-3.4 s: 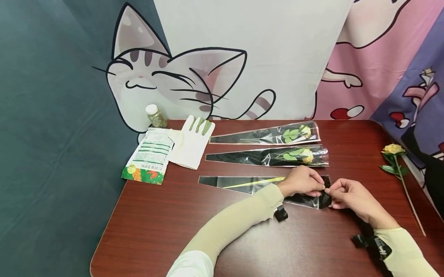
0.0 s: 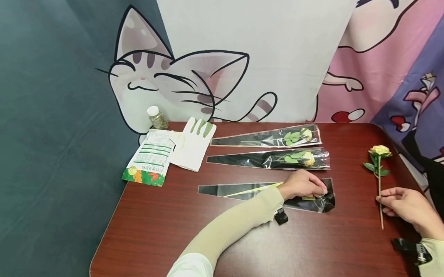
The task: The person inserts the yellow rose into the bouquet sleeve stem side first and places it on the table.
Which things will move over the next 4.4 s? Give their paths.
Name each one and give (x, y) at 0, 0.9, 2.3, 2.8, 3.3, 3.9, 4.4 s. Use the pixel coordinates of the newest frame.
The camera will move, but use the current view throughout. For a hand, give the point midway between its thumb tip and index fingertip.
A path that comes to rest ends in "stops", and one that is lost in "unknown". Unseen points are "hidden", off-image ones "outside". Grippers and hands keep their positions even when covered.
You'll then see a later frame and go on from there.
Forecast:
yellow rose with stem and leaves: (379, 178) (361, 167) (378, 166) (380, 166) (383, 166) (375, 171) (371, 173)
right hand: (382, 197) (360, 189) (351, 181) (352, 181) (352, 180) (342, 182) (347, 179)

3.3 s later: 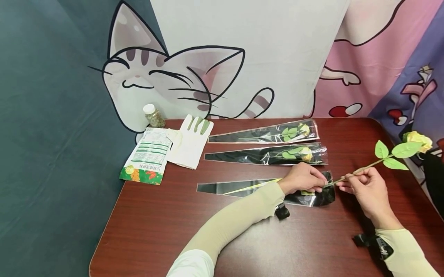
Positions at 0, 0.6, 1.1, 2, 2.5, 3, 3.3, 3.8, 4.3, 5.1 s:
yellow rose with stem and leaves: (380, 161) (372, 167) (369, 168) (361, 170) (359, 169) (360, 172) (355, 173) (351, 173) (351, 176) (343, 179)
clear and black bouquet sleeve: (270, 186) (270, 182) (269, 181) (273, 179) (272, 179) (271, 178) stops
left hand: (329, 186) (329, 183) (328, 182) (332, 180) (331, 179) (330, 179) (331, 178) (332, 177) stops
right hand: (350, 175) (340, 177) (344, 174) (338, 175) (347, 170) (346, 173) (343, 174) (345, 173) (357, 170) (349, 173)

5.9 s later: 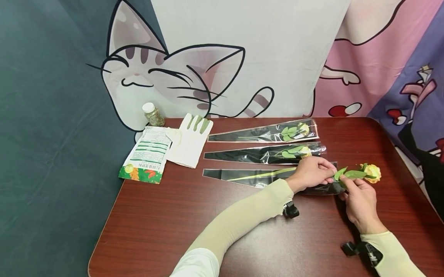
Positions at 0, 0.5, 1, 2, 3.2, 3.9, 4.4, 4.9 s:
yellow rose with stem and leaves: (337, 180) (337, 180) (338, 178) (340, 175) (331, 177) (324, 182) (326, 178) (326, 178)

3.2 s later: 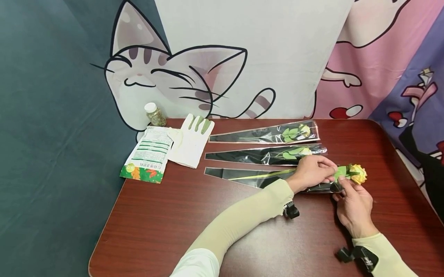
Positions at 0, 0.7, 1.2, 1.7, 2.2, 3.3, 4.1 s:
yellow rose with stem and leaves: (332, 178) (325, 183) (327, 179) (327, 179) (325, 180) (315, 183) (311, 186)
right hand: (341, 178) (336, 181) (341, 179) (353, 175) (356, 176) (349, 178) (338, 184)

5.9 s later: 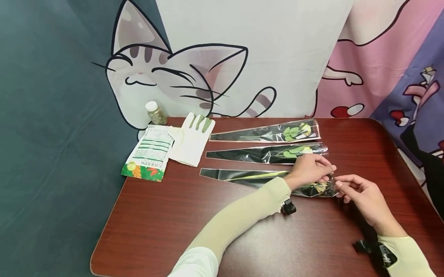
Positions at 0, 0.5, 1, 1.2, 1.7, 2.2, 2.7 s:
yellow rose with stem and leaves: (302, 187) (296, 185) (297, 186) (296, 187) (296, 186) (294, 184) (293, 182)
left hand: (335, 170) (327, 169) (327, 177) (326, 175) (327, 171) (325, 169) unknown
right hand: (337, 184) (339, 191) (336, 201) (337, 204) (338, 202) (335, 195) unknown

